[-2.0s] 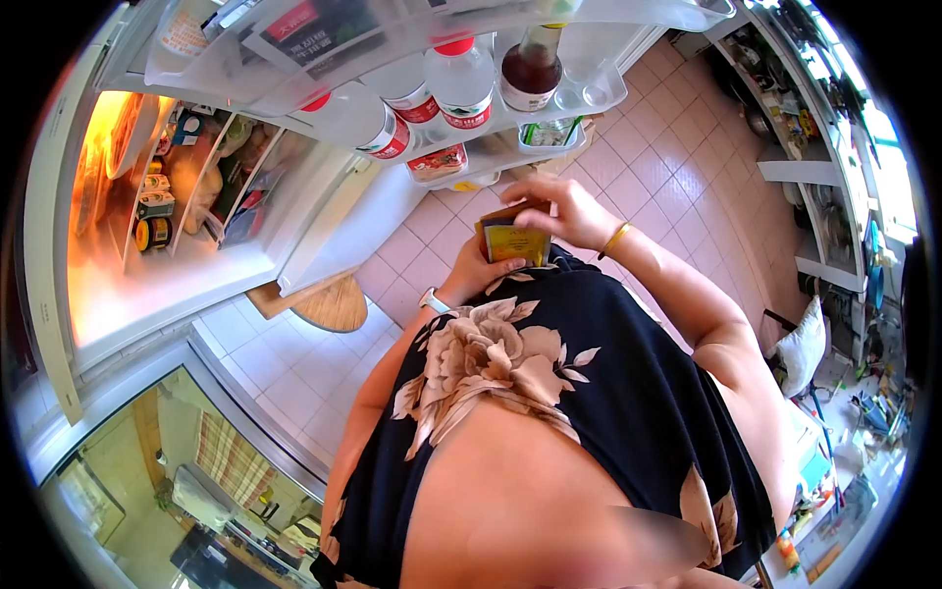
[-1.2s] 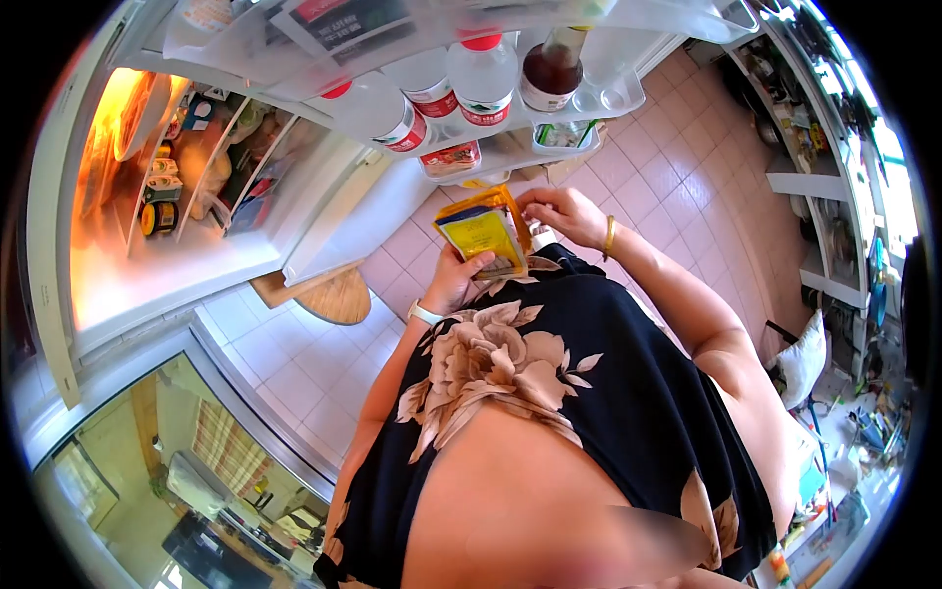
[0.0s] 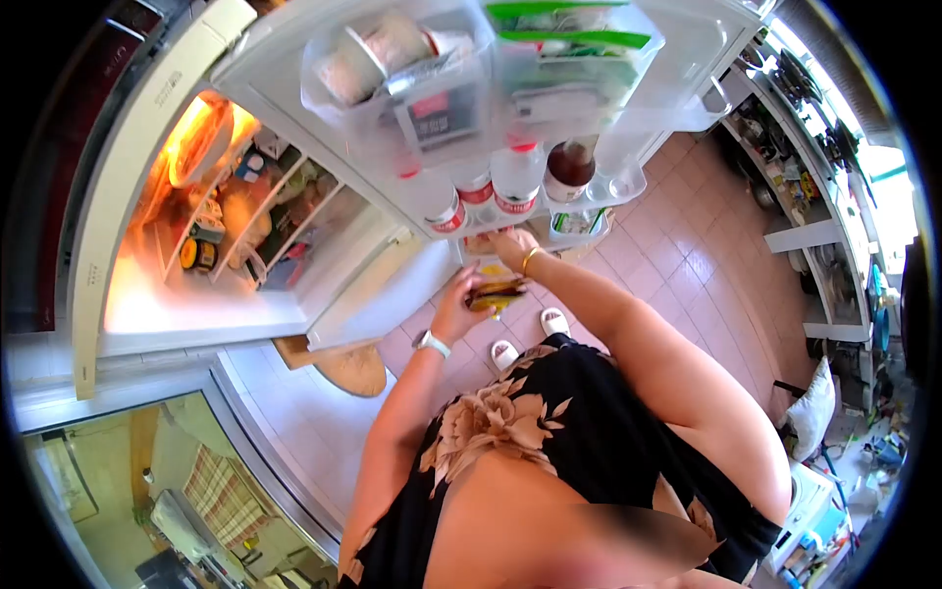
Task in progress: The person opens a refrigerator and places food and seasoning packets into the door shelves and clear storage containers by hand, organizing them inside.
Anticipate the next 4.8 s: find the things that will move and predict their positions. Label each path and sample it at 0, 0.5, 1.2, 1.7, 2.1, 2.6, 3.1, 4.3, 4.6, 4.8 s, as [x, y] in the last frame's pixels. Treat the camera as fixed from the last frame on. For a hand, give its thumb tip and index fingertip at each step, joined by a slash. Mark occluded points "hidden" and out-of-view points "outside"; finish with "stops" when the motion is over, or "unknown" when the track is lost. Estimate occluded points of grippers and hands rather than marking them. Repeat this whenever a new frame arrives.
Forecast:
stack of yellow seasoning packets: [496, 294] [501, 295] [502, 285] [529, 300] [618, 203] [577, 246] [548, 287] [576, 209] stops
translucent beige spice pouch: hidden hidden [535, 248] outside outside outside hidden outside stops
left hand: [494, 309]/[487, 282] [492, 311]/[488, 288] [494, 301]/[488, 277] [523, 329]/[520, 276] [572, 239]/[586, 161] [561, 283]/[566, 227] [551, 305]/[538, 276] [573, 221]/[560, 201] [569, 215]/[560, 201] [565, 217]/[556, 202]
right hand: [497, 242]/[494, 236] [491, 249]/[493, 243] [566, 257]/[570, 254] unknown

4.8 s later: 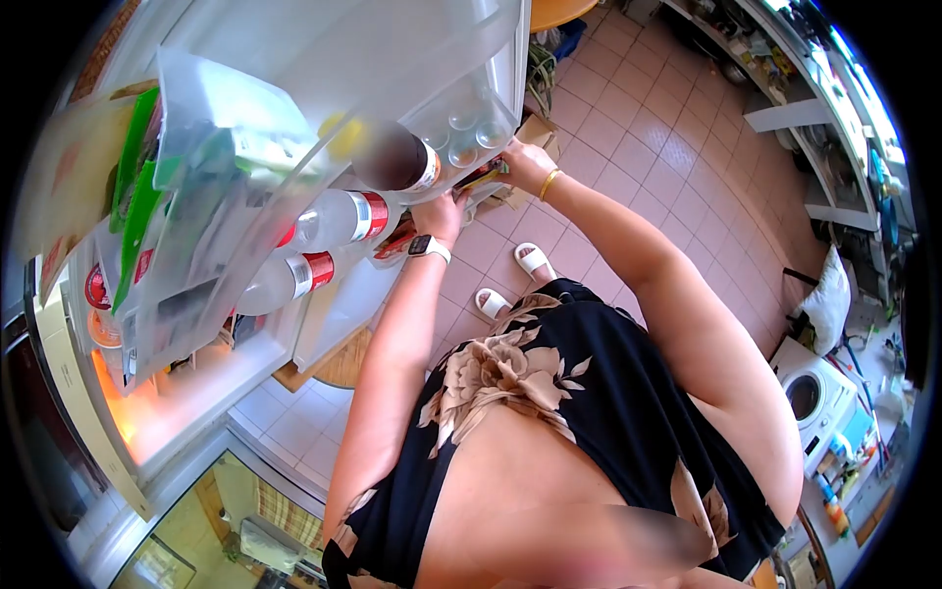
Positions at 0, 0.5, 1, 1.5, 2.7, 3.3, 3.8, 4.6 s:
stack of yellow seasoning packets: [480, 174] [477, 176] [459, 186] stops
translucent beige spice pouch: [71, 169] [71, 169] [71, 169] [71, 169] hidden hidden [135, 96] [65, 169]
green-topped seasoning packet: [144, 221] [144, 221] [144, 221] [144, 221] [154, 190] [172, 139] [108, 256] [109, 219]
green-topped clear seasoning packet: [135, 153] [135, 153] [135, 153] [135, 153] [128, 153] [99, 201] [78, 250] [46, 263]
left hand: [471, 191]/[456, 177] [468, 189]/[453, 171] [442, 279]/[429, 258] [217, 364]/[163, 389] [101, 234]/[77, 205] [127, 196]/[118, 144] [83, 273]/[47, 264] unknown
right hand: [497, 179]/[495, 150] [492, 177]/[498, 157] [566, 157]/[569, 143] unknown

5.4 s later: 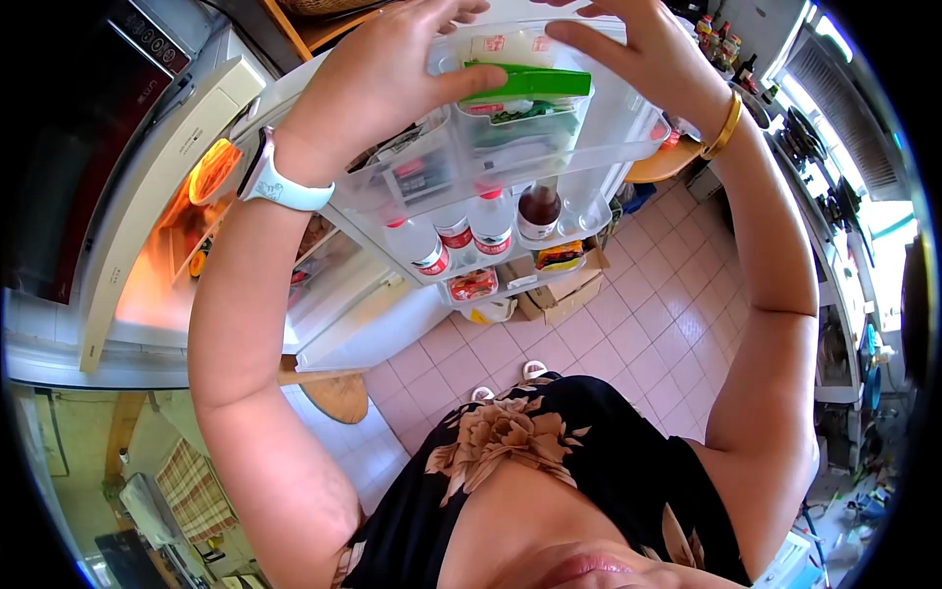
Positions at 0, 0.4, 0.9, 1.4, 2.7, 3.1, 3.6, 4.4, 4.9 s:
translucent beige spice pouch: [509, 49] [507, 43] [503, 34] [507, 45] hidden hidden [517, 67] [492, 73] [497, 74]
green-topped seasoning packet: [525, 97] [529, 103] [529, 103] [529, 103] [513, 97] [507, 101] [517, 122] [532, 117] [530, 117]
green-topped clear seasoning packet: [526, 72] [526, 72] [526, 72] [526, 72] [526, 72] [526, 72] [526, 72] [528, 90] [530, 102]
left hand: [496, 74]/[476, 19] [488, 32]/outside [459, 29]/[459, 13] [457, 61]/[472, 35] [496, 98]/[481, 57] [469, 109]/[473, 79] [479, 127]/[482, 111] [498, 126]/[493, 121] [496, 123]/[489, 105]
right hand: [553, 31]/outside [526, 34]/[529, 27] [539, 18]/[539, 10] [546, 45]/[540, 41] [528, 83]/[548, 73] [542, 102]/[545, 85] [553, 117]/[552, 112] [511, 64]/[505, 55] [515, 78]/[518, 73]

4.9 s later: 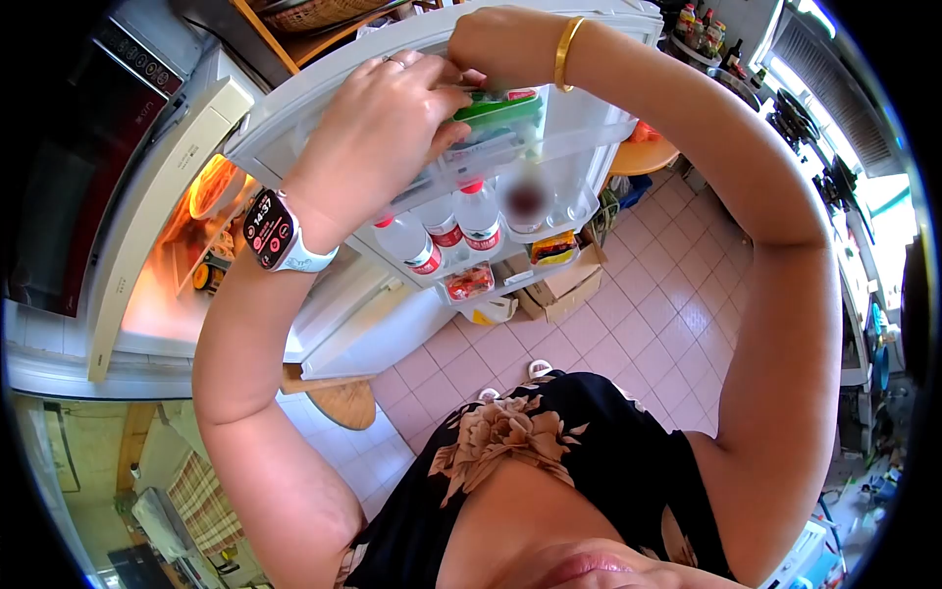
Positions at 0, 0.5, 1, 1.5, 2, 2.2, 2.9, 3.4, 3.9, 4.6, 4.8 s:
small silvery-white sachet: hidden hidden hidden hidden hidden hidden hidden [500, 294] [607, 151] [433, 84] [440, 69]
left hand: [464, 123]/[455, 106] [459, 137]/[458, 110] [450, 102]/[450, 66] [472, 124]/[442, 114] [504, 147]/[487, 114] [503, 118]/[477, 73] [454, 326]/[455, 314] [471, 351]/[473, 344] [464, 339]/[467, 331] [472, 352]/[476, 344] [474, 354]/[477, 346]
right hand: [486, 78]/[489, 73] [472, 81]/[481, 76] [496, 51]/[493, 51] [502, 93]/[502, 93] [581, 40]/[564, 41] [618, 64]/[598, 61] [559, 280]/[557, 274] [505, 297]/[516, 285] [619, 172]/[626, 138] [480, 101]/[467, 77] [491, 21]/[483, 29]

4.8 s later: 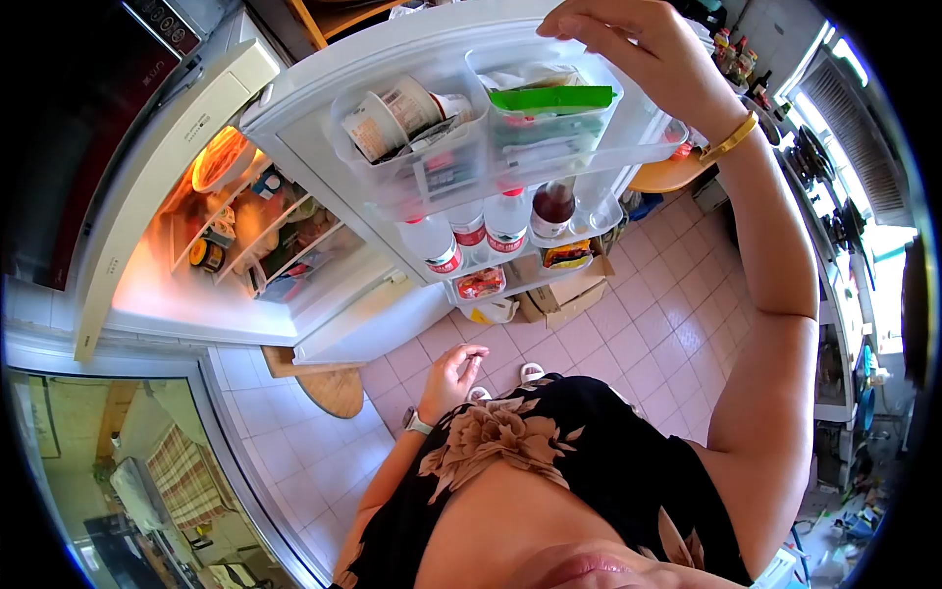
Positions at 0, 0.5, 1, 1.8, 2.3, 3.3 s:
green-topped seasoning packet: [551, 107] [551, 107] [551, 107] [551, 107] [551, 107] [557, 84]
small silvery-white sachet: [524, 75] [524, 75] [499, 90] hidden hidden hidden
left hand: [481, 359]/[485, 351] [471, 356]/[475, 350] [458, 316]/[466, 309] [450, 336]/[460, 332] [479, 187]/[483, 147] [510, 73]/[510, 48]
right hand: [569, 28]/[555, 34] [593, 41]/[577, 28] [525, 122]/[509, 90] [583, 41]/[573, 31] [540, 33]/[535, 25] [579, 70]/[573, 52]

